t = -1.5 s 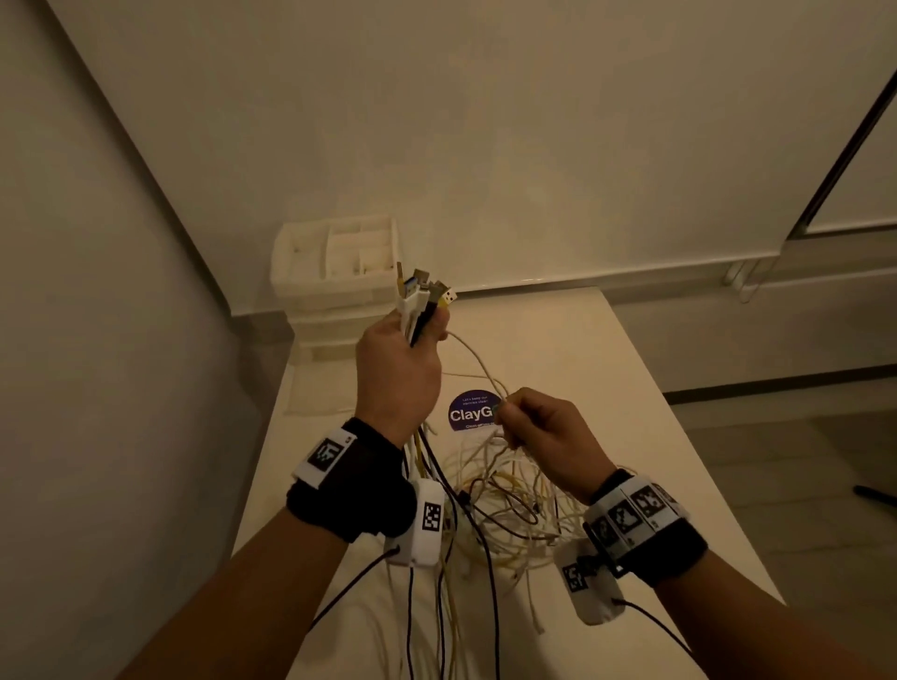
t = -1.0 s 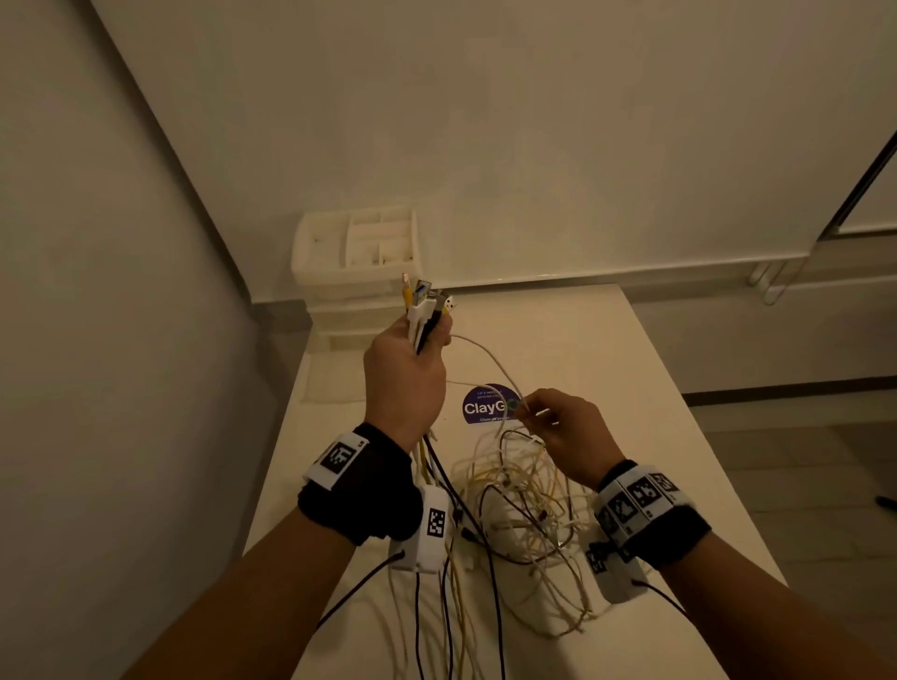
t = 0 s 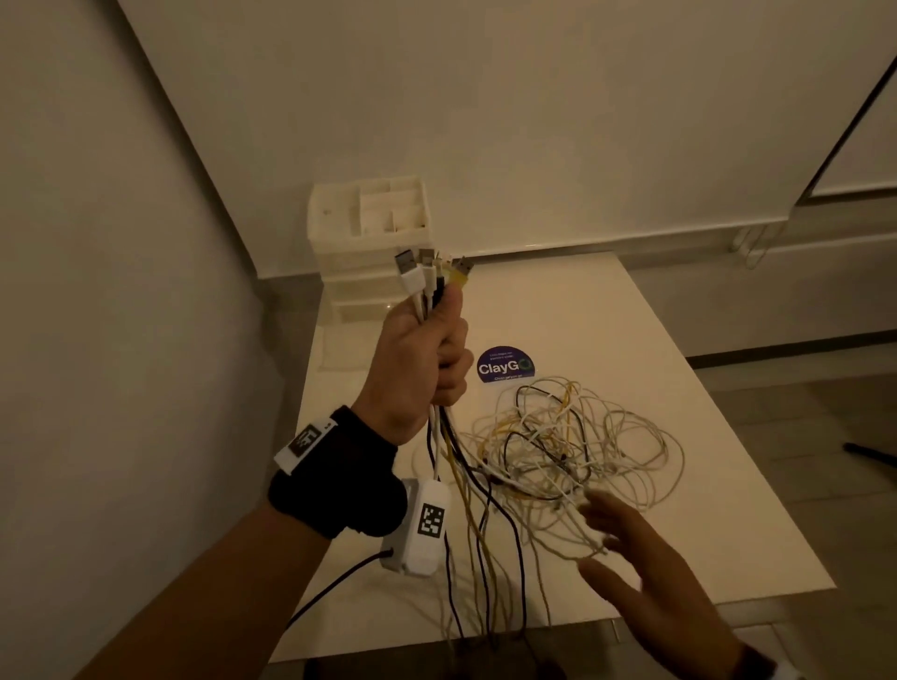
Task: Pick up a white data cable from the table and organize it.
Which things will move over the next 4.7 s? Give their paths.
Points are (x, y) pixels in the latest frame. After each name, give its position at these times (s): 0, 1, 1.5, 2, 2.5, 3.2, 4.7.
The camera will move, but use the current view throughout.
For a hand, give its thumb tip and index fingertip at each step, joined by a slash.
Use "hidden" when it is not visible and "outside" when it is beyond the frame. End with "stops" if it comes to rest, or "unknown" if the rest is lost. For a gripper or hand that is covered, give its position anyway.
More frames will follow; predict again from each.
bundle of sorted cables: (442, 428) (442, 423) (458, 433) (437, 430) (488, 393) (502, 402) (482, 358)
tangled pile of cables: (561, 451) (561, 451) (561, 451) (561, 451) (561, 451) (561, 451) (571, 428)
white data cable: hidden hidden hidden (483, 450) (573, 311) (525, 330) (515, 312)
left hand: (454, 286)/(431, 338) (419, 253)/(421, 307) (433, 276)/(427, 330) (406, 286)/(407, 339) (478, 254)/(471, 301) (503, 257)/(514, 302) (474, 240)/(469, 247)
right hand: (570, 559)/(579, 486) (479, 596)/(481, 592) (512, 510)/(489, 494) (491, 454)/(486, 455) (577, 221)/(566, 234) (524, 321)/(551, 321) (540, 360)/(539, 380)

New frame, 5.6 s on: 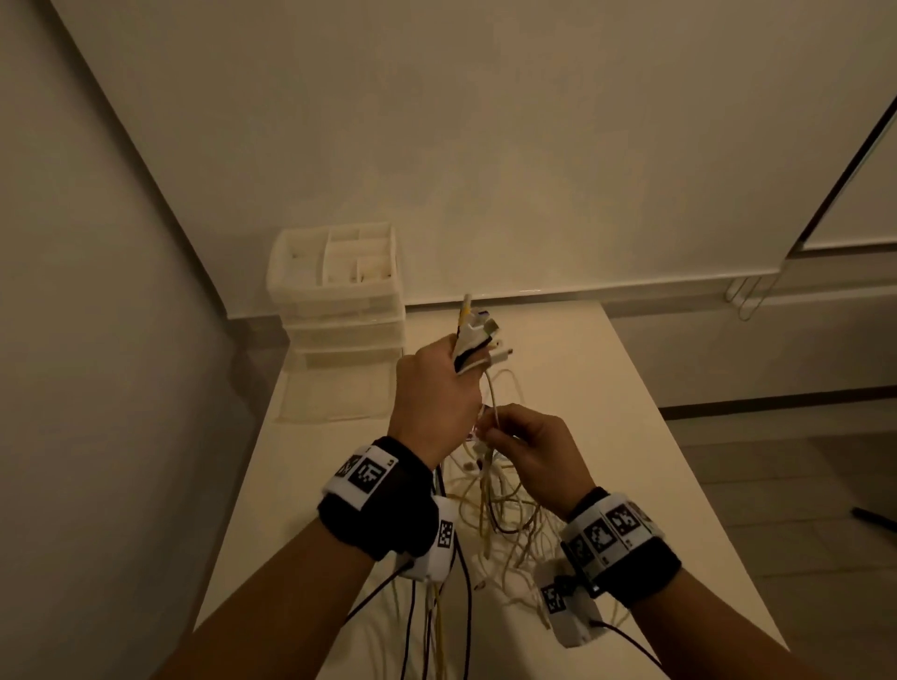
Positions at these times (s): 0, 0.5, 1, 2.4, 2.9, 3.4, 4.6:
bundle of sorted cables: (439, 484) (411, 457) (405, 462) (442, 484) (382, 471) (370, 478) (423, 482)
tangled pile of cables: (505, 522) (511, 538) (488, 541) (501, 539) (498, 515) (505, 499) (492, 492)
white data cable: (493, 400) (455, 377) (446, 380) (494, 393) (433, 385) (470, 352) (553, 375)
left hand: (483, 346)/(485, 359) (416, 303)/(420, 301) (402, 301)/(408, 314) (486, 335)/(490, 314) (411, 318)/(403, 301) (414, 337)/(396, 300) (478, 354)/(484, 338)
right hand: (491, 434)/(482, 434) (488, 487)/(493, 465) (452, 457)/(452, 452) (470, 454)/(476, 447) (496, 423)/(499, 434) (519, 384)/(522, 399) (501, 424)/(504, 441)

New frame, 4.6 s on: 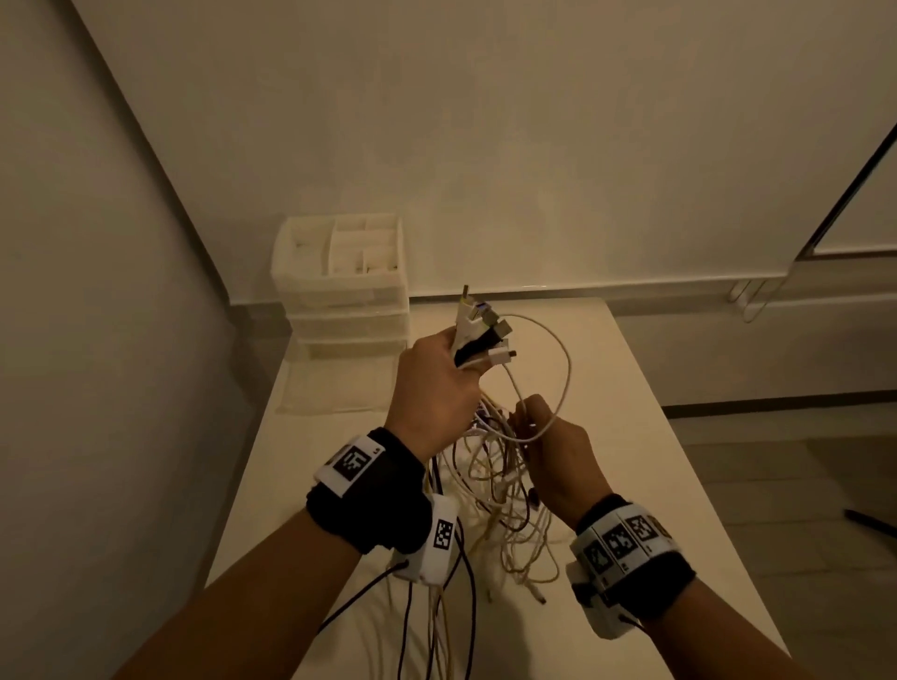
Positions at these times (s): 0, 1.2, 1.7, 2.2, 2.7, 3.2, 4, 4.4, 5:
bundle of sorted cables: (435, 477) (335, 439) (273, 474) (277, 507) (310, 556) (311, 585) (330, 607) (380, 577) (356, 632)
tangled pile of cables: (499, 488) (501, 512) stops
white data cable: (568, 372) (542, 447) (522, 447) outside outside outside hidden hidden hidden
left hand: (492, 349)/(498, 332) (368, 260)/(361, 253) (315, 261)/(317, 271) (353, 311)/(358, 300) (410, 383)/(408, 372) (420, 416)/(406, 427) (376, 431)/(333, 479) (423, 426)/(392, 481) (405, 441)/(353, 499)
right hand: (511, 420)/(515, 437) (620, 453)/(614, 448) unknown

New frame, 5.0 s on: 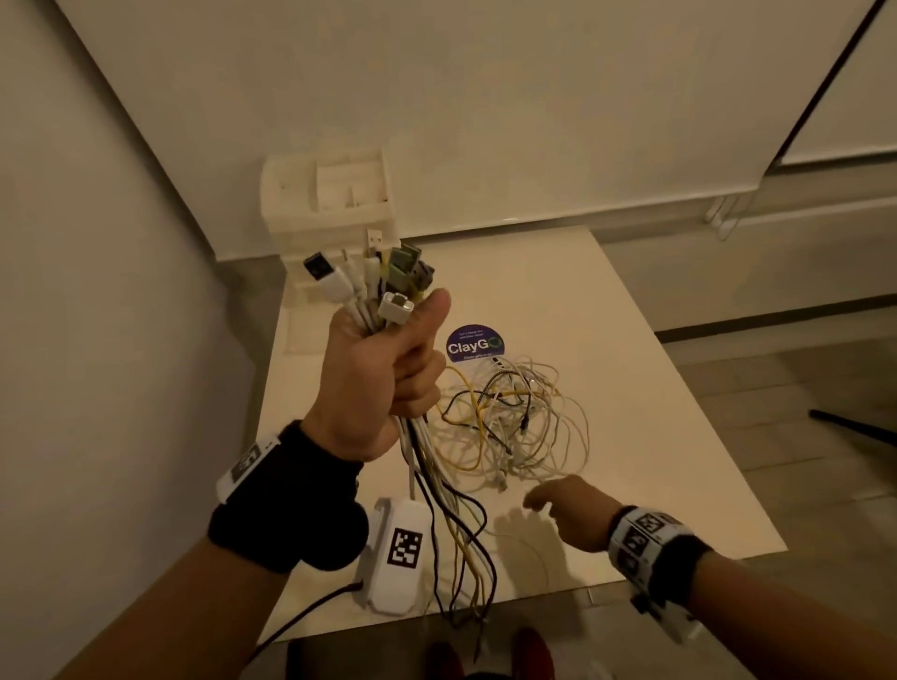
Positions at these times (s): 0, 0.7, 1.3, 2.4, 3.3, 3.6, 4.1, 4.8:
bundle of sorted cables: (418, 449) (408, 425) (460, 385) (430, 400) (428, 355) (408, 382) (449, 425) (375, 376)
tangled pile of cables: (512, 418) (512, 418) (512, 418) (512, 418) (509, 412) (514, 405) (531, 394) (483, 439)
white data cable: hidden (501, 423) (503, 256) (483, 329) (470, 286) (484, 292) (529, 316) (488, 268)
left hand: (441, 296)/(400, 353) (403, 264)/(432, 303) (480, 232)/(500, 257) (450, 261)/(455, 295) (414, 223)/(425, 226) (436, 257)/(441, 221) (481, 305)/(498, 312) (373, 245)/(384, 234)
right hand: (566, 514)/(526, 503) (502, 425)/(499, 428) (504, 250)/(511, 224) (504, 318)/(532, 344) (502, 326)/(508, 356) (499, 320)/(505, 344) (525, 292)/(524, 318) (526, 337)/(526, 357)

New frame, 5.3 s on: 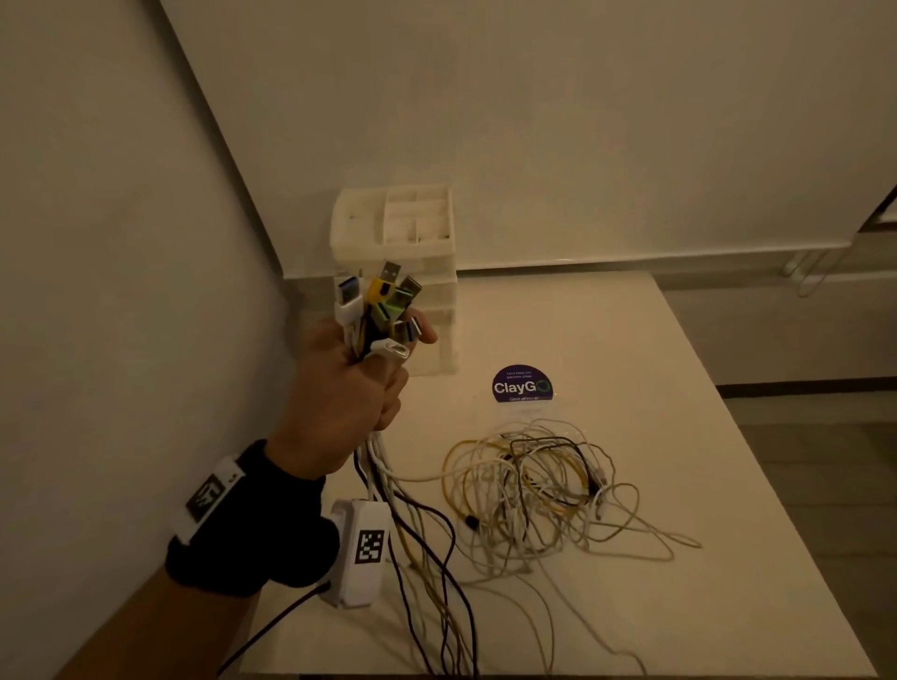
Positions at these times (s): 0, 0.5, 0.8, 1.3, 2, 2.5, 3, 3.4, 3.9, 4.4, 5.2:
bundle of sorted cables: (417, 473) (406, 530) (397, 573) (357, 534) (310, 572) (364, 524) (485, 495) (508, 488) (468, 430) (442, 476) (479, 430)
tangled pile of cables: (535, 491) (535, 491) (535, 491) (535, 491) (535, 491) (535, 491) (535, 491) (535, 491) (535, 491) (562, 510) (575, 513)
white data cable: hidden hidden hidden hidden hidden (495, 482) (523, 398) (524, 404) (504, 425) (523, 399) (543, 353)

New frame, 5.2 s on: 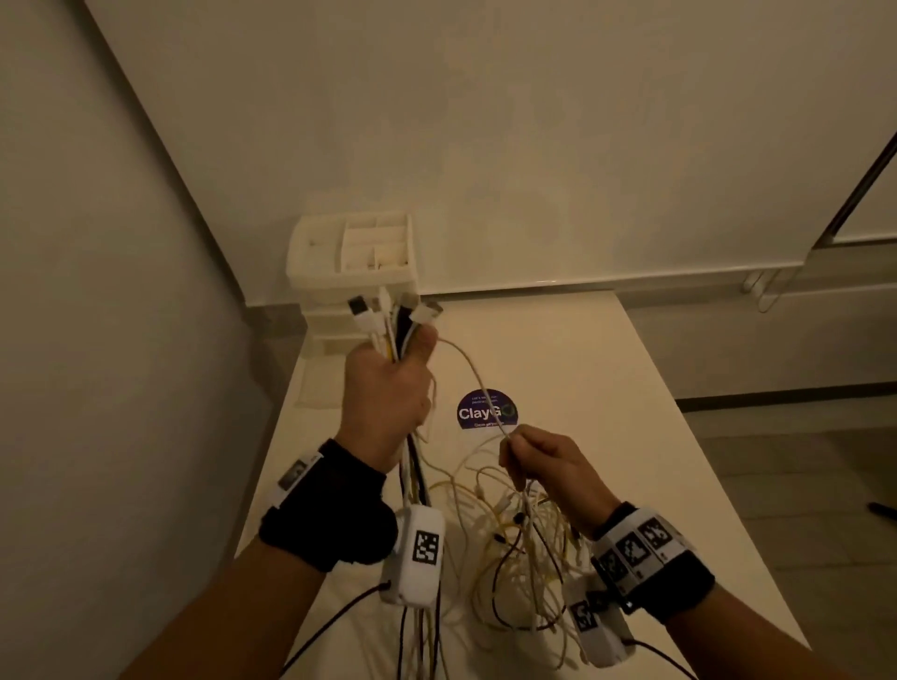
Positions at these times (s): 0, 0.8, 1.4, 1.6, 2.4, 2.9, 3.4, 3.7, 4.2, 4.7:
bundle of sorted cables: (413, 474) (431, 500) (393, 444) (375, 442) (431, 459) (375, 455) (432, 487) (446, 470) (422, 468) (404, 456)
tangled pile of cables: (521, 554) (523, 540) (532, 555) (517, 547) (518, 518) (510, 500) (519, 473) (516, 477) (492, 484) (492, 485)
white data cable: (484, 388) (526, 432) (464, 372) (444, 396) (495, 374) (464, 356) (524, 404) (508, 376) (485, 374) (493, 356)
left hand: (429, 323)/(421, 359) (510, 388)/(513, 382) (380, 289)/(388, 306) (365, 277)/(354, 304) (451, 320)/(464, 330) (372, 290)/(372, 300) (492, 371)/(490, 391) (484, 335)/(485, 332) (456, 319)/(456, 296) (423, 298)/(412, 268)
right hand: (512, 439)/(508, 471) (512, 385)/(547, 411) (505, 434)/(513, 477) (492, 432)/(522, 469) (502, 418)/(509, 451) (498, 419)/(497, 441) (511, 377)/(498, 388) (509, 394)/(504, 413) (492, 417)/(484, 424) (513, 398)/(502, 405)

